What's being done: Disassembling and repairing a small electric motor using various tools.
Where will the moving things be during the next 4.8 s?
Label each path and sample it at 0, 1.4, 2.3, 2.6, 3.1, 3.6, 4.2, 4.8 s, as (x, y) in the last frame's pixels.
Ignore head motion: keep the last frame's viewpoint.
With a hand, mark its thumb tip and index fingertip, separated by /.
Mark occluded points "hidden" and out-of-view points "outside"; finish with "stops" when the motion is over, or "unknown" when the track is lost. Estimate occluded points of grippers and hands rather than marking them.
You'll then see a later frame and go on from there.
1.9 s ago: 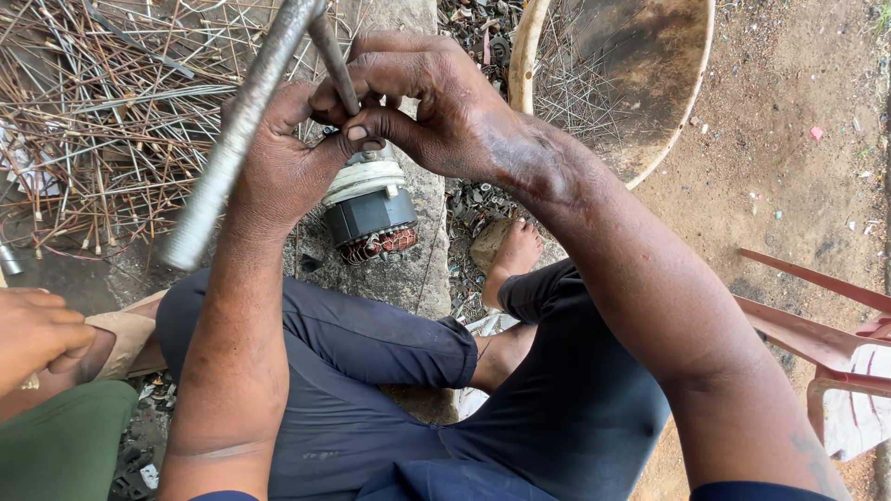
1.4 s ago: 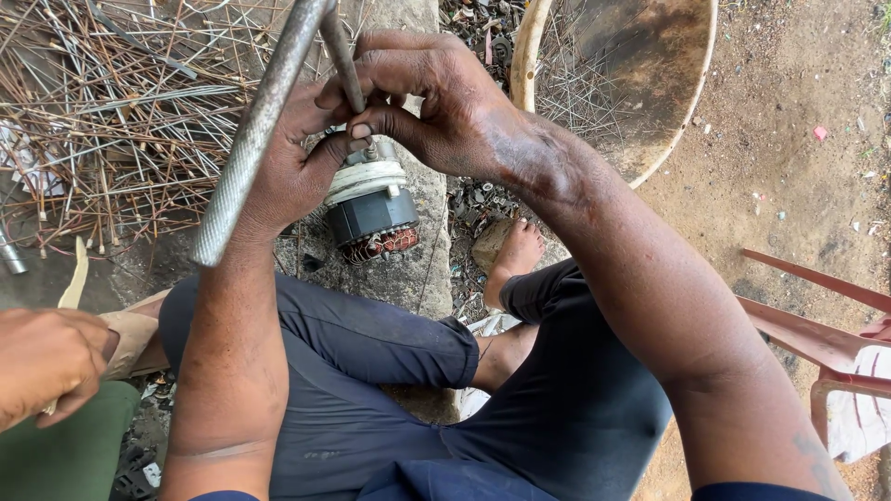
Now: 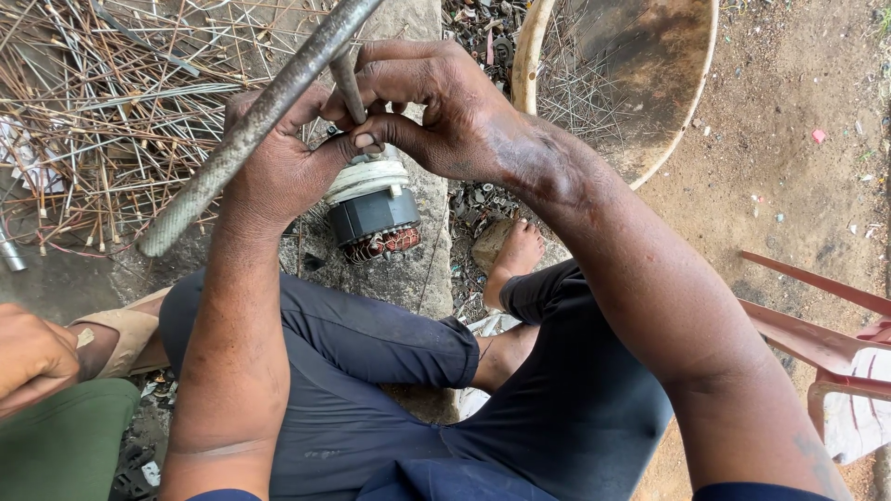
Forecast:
metal T-handle wrench: (344, 75) (354, 69) (358, 70) (358, 70) (355, 63) (350, 57) (354, 57) (360, 56)
left hand: (383, 135)/(363, 99) (362, 130)/(356, 110) (375, 132)/(355, 114) (377, 132)/(357, 117) stops
right hand: (353, 144)/(338, 119) (350, 139)/(343, 118) (358, 145)/(352, 117) (358, 145)/(357, 120) (354, 143)/(339, 112) stops

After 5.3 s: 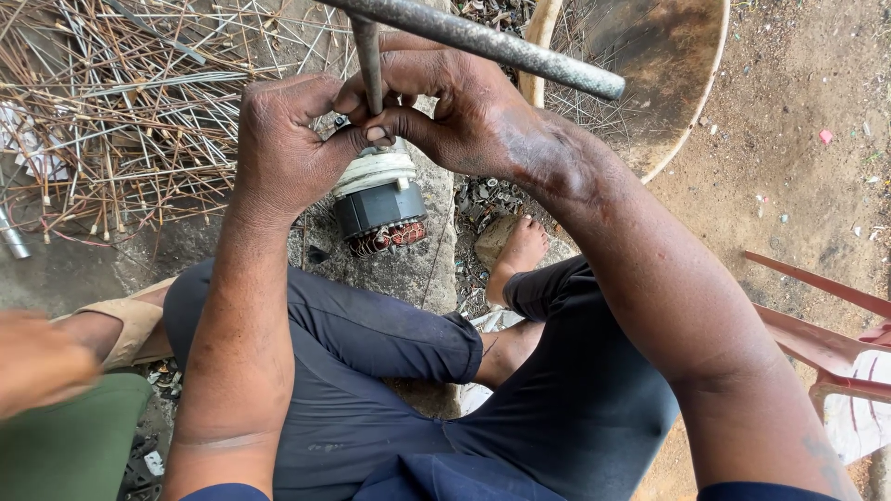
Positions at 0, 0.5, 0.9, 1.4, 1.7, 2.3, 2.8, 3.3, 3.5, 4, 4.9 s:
metal T-handle wrench: (368, 53) (369, 52) (377, 40) (377, 42) (374, 42) (370, 55) (385, 70) (375, 73) (377, 83) (373, 82) (379, 42)
left hand: (389, 124)/(362, 110) (390, 128)/(365, 111) (385, 127)/(373, 113) (381, 121)/(373, 115) (383, 121)/(370, 113) (387, 121)/(374, 98) (393, 127)/(382, 115) (395, 134)/(371, 116) (398, 134)/(371, 117) (394, 136)/(375, 111) (397, 118)/(396, 99)
right hand: (364, 141)/(350, 112) (364, 139)/(345, 110) (366, 129)/(355, 104) (364, 125)/(346, 99) (364, 127)/(351, 104) (370, 135)/(369, 117) (430, 64)/(435, 33) (398, 241)/(402, 161) (423, 249)/(436, 189) (516, 183)/(476, 165) (577, 13)/(509, 11)

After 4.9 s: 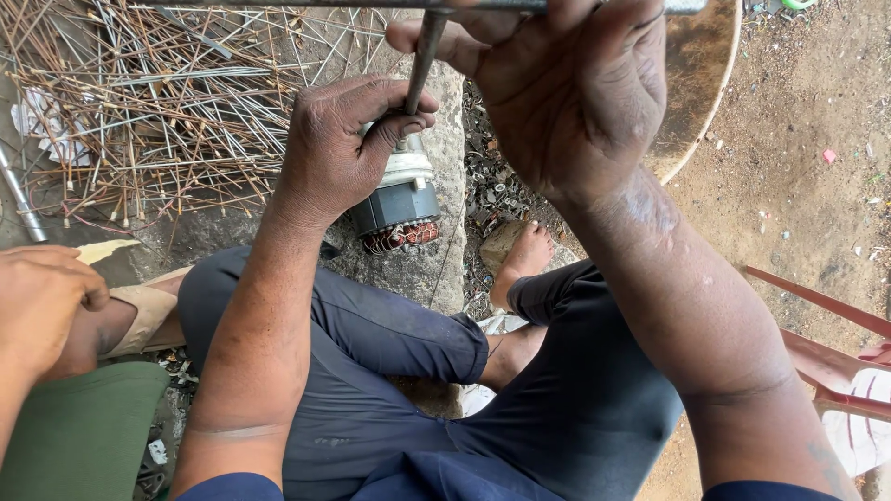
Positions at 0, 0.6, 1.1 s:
metal T-handle wrench: (427, 45) (429, 45) (404, 81)
left hand: (430, 119)/(430, 100) (428, 98)/(433, 84) (427, 106)/(435, 93)
right hand: (634, 30)/(569, 24) (489, 206)/(472, 52) (379, 103)/(420, 45)

